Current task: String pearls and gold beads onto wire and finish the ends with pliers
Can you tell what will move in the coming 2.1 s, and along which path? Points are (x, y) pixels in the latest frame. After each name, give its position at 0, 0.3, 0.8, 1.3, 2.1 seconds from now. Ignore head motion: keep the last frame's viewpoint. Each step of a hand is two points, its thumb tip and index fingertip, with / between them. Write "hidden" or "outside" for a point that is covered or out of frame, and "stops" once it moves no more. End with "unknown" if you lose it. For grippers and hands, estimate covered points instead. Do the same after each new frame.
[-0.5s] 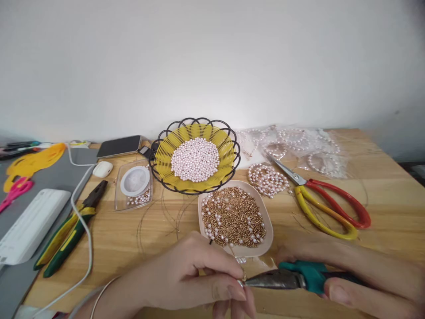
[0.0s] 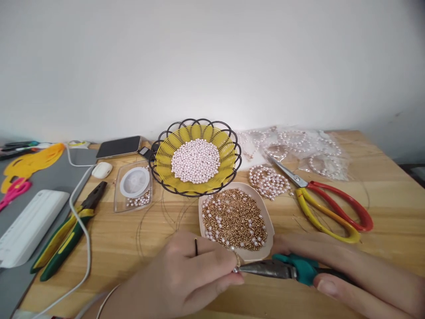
left hand: (240, 276)/(239, 280) (240, 265)/(237, 272) (242, 268)/(242, 279) (243, 269)/(242, 276) (239, 268)/(239, 281)
right hand: (306, 286)/(269, 242) (307, 280)/(273, 243) (308, 282)/(274, 243) (307, 282)/(275, 238) (307, 283)/(273, 250)

